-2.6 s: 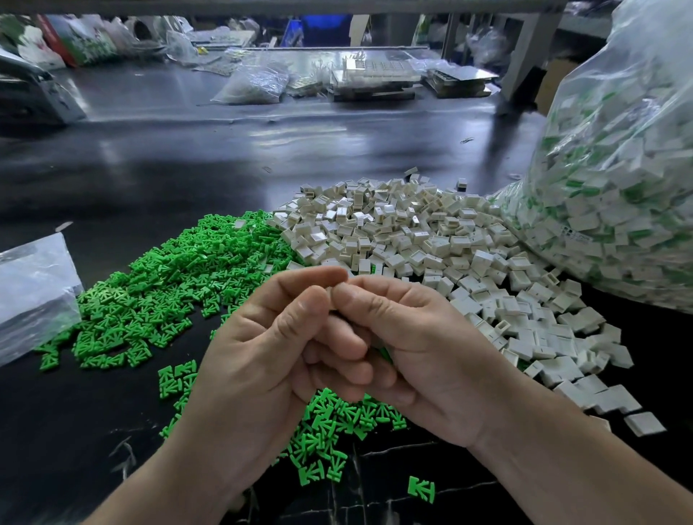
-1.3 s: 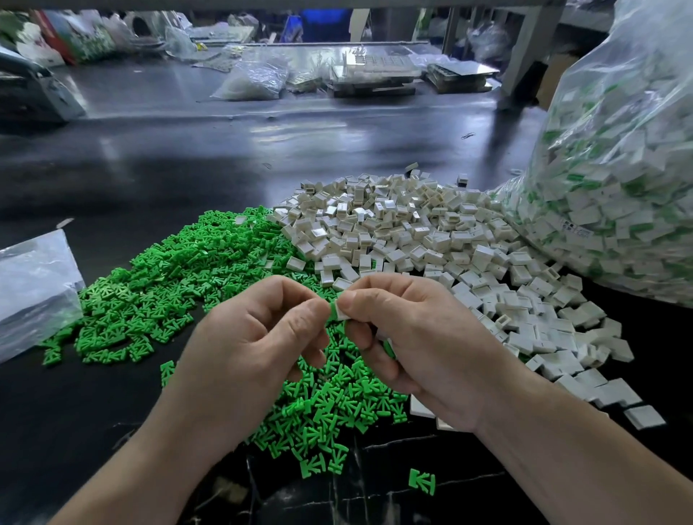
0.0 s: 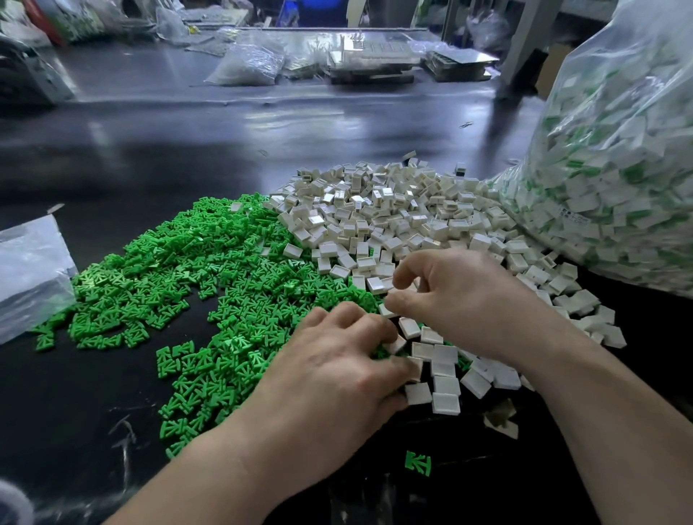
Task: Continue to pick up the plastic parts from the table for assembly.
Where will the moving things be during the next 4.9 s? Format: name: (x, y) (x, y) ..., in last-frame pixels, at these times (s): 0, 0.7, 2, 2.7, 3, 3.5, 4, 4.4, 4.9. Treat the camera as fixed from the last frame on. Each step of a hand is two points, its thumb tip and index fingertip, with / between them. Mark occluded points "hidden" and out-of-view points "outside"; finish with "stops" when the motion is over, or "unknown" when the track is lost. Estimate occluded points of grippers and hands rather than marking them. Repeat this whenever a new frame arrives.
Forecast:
green plastic clip: (418, 463) hidden (336, 279) (330, 277) (337, 285) (326, 299) (325, 278) (326, 283) (328, 290)
white plastic housing: hidden (387, 320) (353, 296) (348, 284) (345, 284) (340, 284) (334, 285) (338, 289) (343, 295)
left hand: (414, 399)/(415, 370) (436, 438)/(423, 436) (338, 293)/(334, 287) (325, 284)/(329, 291) (328, 297)/(331, 298) (325, 301)/(326, 319) (331, 298)/(330, 308) (272, 231)/(373, 305) (273, 235)/(367, 308)
right hand: (382, 291)/(394, 288) (376, 316)/(385, 311) (342, 319)/(344, 311) (337, 296)/(330, 305) (331, 303)/(328, 312) (332, 304)/(336, 325) (339, 291)/(332, 302) (264, 340)/(267, 377) (261, 343)/(268, 384)

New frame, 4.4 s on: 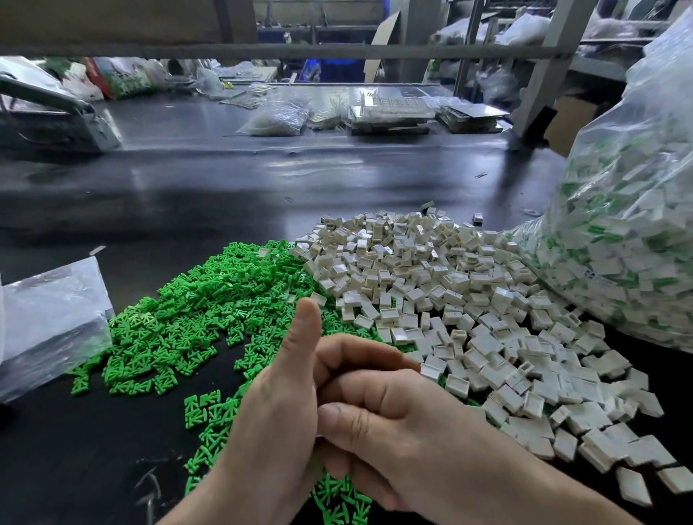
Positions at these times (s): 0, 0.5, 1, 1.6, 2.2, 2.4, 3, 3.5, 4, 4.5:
bunch of assembled white and green parts: hidden hidden (417, 392) (488, 346) hidden hidden hidden hidden hidden hidden
green plastic clip: (364, 351) (364, 356) (365, 362) (479, 319) hidden hidden hidden hidden hidden hidden
white plastic housing: (371, 352) (375, 358) (380, 364) (478, 306) hidden hidden hidden hidden hidden hidden
green plastic clip: hidden hidden hidden hidden hidden hidden (343, 347) (354, 338) (363, 349) (361, 390)
white plastic housing: hidden hidden hidden hidden (408, 354) (411, 360) (389, 334) (370, 350) (369, 344) (365, 387)
left hand: (314, 299)/(403, 367) (313, 300)/(399, 372) (383, 385)/(380, 354) (367, 371)/(340, 332) (355, 369)/(351, 362) (350, 366)/(355, 345) (349, 357)/(340, 355) (358, 349)/(354, 330) (354, 357)/(362, 363) (359, 402)/(360, 409)
right hand: (301, 404)/(304, 444) (297, 405)/(306, 452) (374, 358)/(381, 382) (461, 280)/(456, 300) (409, 356)/(403, 342) (409, 354)/(411, 351) (386, 323)/(391, 338) (370, 360)/(354, 349) (371, 346)/(370, 359) (358, 393)/(372, 405)

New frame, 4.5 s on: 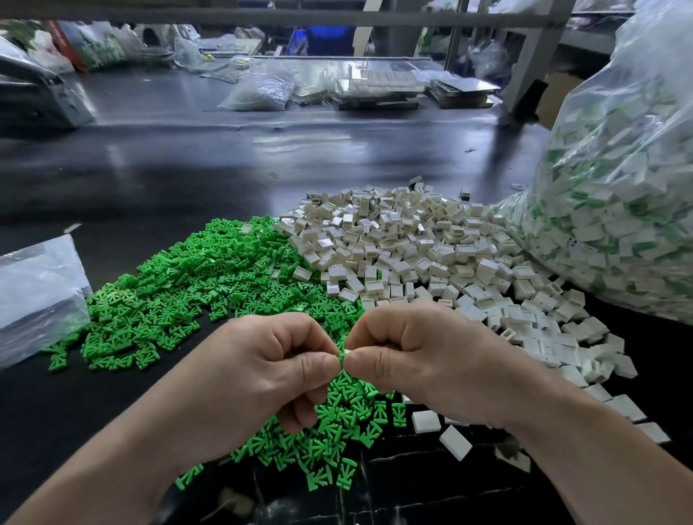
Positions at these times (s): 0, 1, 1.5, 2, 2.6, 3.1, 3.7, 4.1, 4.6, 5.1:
bunch of assembled white and green parts: hidden hidden (398, 352) (430, 327) (424, 357) (419, 380) (422, 328) (420, 334) (414, 352) (409, 359)
green plastic clip: (342, 356) (342, 332) (342, 318) (393, 292) hidden hidden hidden hidden hidden hidden
white plastic housing: (346, 353) (351, 335) (353, 324) (404, 299) hidden hidden hidden hidden hidden hidden
white plastic housing: hidden hidden outside outside (355, 410) (354, 333) (379, 304) (377, 306) (361, 307) (351, 313)
left hand: (339, 367)/(341, 374) (296, 275)/(380, 339) (334, 316)/(348, 291) (359, 364)/(351, 336) outside (371, 357)/(362, 324) (341, 355)/(333, 346) (352, 353)/(340, 345) (331, 316)/(341, 304) (332, 313)/(346, 301)
right hand: (340, 359)/(353, 370) (282, 380)/(287, 411) (345, 316)/(354, 341) (398, 294)/(379, 280) (376, 290)/(392, 311) (347, 342)/(347, 363) (382, 294)/(367, 295) (373, 311)/(362, 299) (357, 310)/(353, 313) (350, 313)/(344, 323)

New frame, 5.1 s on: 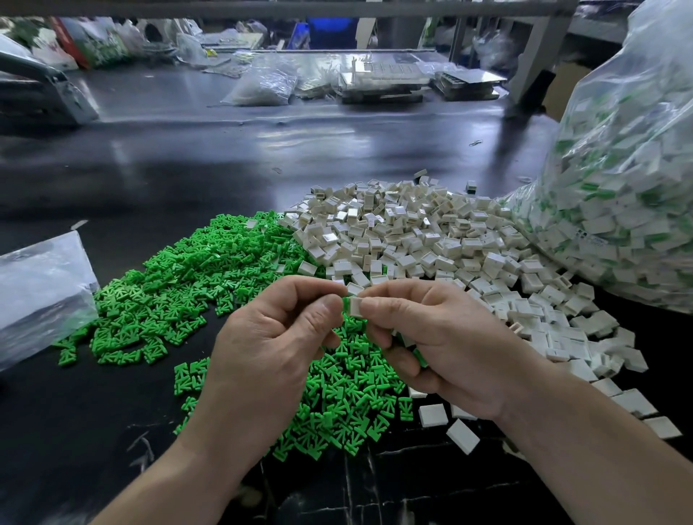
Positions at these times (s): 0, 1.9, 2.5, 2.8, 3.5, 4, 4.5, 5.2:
bunch of assembled white and green parts: (416, 353) hidden (406, 353) (416, 330) (446, 303) hidden hidden hidden
white plastic housing: (357, 307) hidden (356, 302) (390, 296) hidden hidden hidden hidden
green plastic clip: (345, 305) hidden (349, 301) (375, 296) hidden hidden hidden hidden
white plastic housing: hidden hidden hidden hidden hidden hidden (416, 331) (400, 302)
right hand: (356, 307)/(350, 317) (353, 310)/(335, 329) (354, 304)/(362, 338) (382, 294)/(382, 303) (406, 276)/(397, 263) (424, 296)/(404, 271) (423, 320)/(412, 320) (395, 303)/(403, 312)

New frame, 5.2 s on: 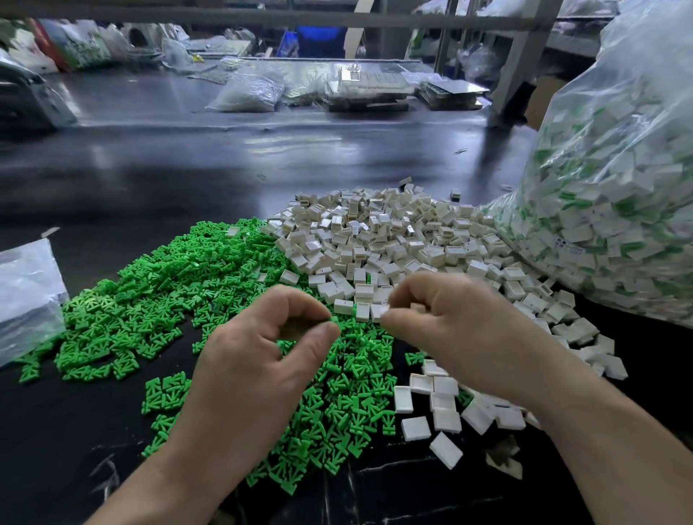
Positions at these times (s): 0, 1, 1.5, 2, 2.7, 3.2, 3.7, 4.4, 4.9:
bunch of assembled white and green parts: hidden (398, 369) (397, 344) (378, 360) (372, 370) (374, 370) (375, 371) (430, 316) hidden
white plastic housing: (382, 312) (346, 313) (355, 305) (333, 311) (328, 324) (328, 328) (327, 332) (408, 280) hidden
green plastic clip: (334, 320) (319, 308) (322, 310) (324, 312) (325, 325) (322, 328) (319, 331) (400, 273) hidden
left hand: (339, 334)/(333, 326) (330, 312)/(320, 301) (317, 325)/(317, 321) (320, 315)/(322, 326) (324, 339)/(319, 347) unknown
right hand: (377, 312)/(385, 322) (338, 322)/(322, 310) (355, 314)/(348, 310) (331, 312)/(324, 325) (326, 327)/(329, 354) (268, 390)/(270, 425) (322, 328)/(326, 354) (403, 272)/(379, 267) (366, 301)/(361, 280)

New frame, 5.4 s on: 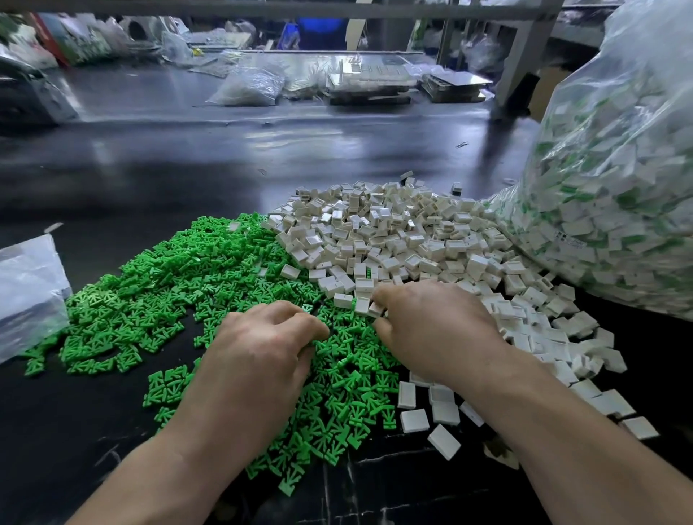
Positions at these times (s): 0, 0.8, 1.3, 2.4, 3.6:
bunch of assembled white and green parts: hidden hidden (392, 344) (380, 355) hidden
white plastic housing: (377, 308) (349, 305) (357, 314) (332, 310) (329, 331)
green plastic clip: hidden (320, 304) (323, 305) (321, 308) (325, 325)
left hand: (310, 357)/(323, 341) (324, 322)/(330, 301) (331, 312)/(336, 298) (308, 309)/(316, 306) (325, 337)/(331, 342)
right hand: (381, 309)/(377, 305) (351, 295)/(343, 308) (346, 300)/(348, 322) (334, 312)/(335, 318) (326, 327)/(341, 348)

